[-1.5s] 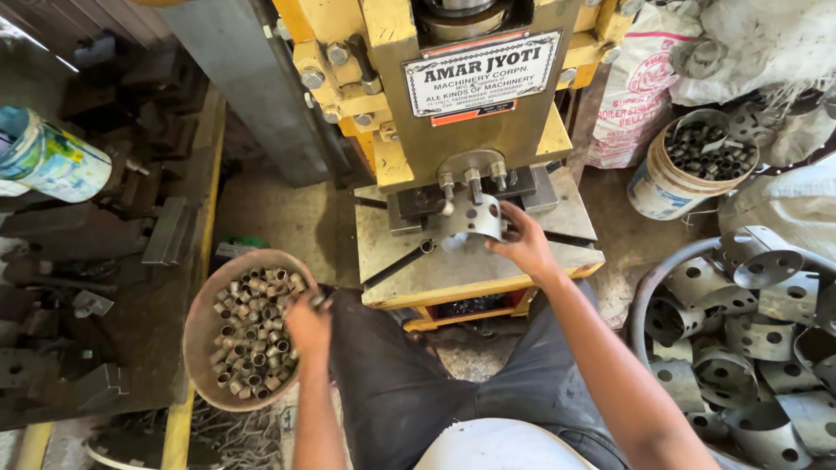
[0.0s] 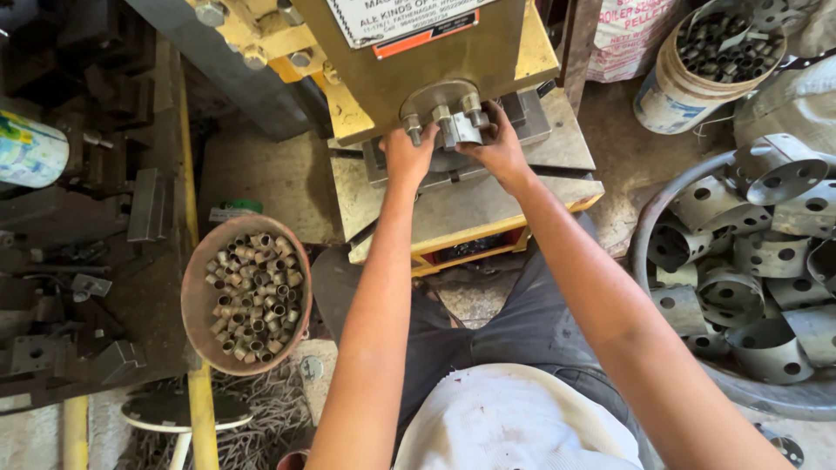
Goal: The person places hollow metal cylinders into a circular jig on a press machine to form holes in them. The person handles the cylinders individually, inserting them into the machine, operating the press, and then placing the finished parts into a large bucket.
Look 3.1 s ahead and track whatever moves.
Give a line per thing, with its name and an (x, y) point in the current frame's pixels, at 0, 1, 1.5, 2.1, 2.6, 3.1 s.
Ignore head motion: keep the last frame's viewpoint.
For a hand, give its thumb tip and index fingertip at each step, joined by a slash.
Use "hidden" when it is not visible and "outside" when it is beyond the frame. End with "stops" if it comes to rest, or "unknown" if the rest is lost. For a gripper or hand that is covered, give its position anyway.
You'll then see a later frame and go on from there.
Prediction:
perforated hollow metal cylinder: (460, 129) (454, 121) (451, 120) (462, 137) (467, 129) (534, 220)
small metal bushing: hidden hidden (405, 131) (412, 147) (417, 141) (496, 222)
left hand: (434, 126)/(420, 123) (431, 118)/(421, 122) (435, 145)/(409, 121) (438, 158)/(414, 134) (442, 155)/(417, 125) (374, 226)/(351, 199)
right hand: (458, 151)/(480, 101) (451, 138)/(469, 99) (462, 137)/(476, 100) (473, 143)/(478, 114) (477, 140)/(481, 104) (559, 223)/(558, 190)

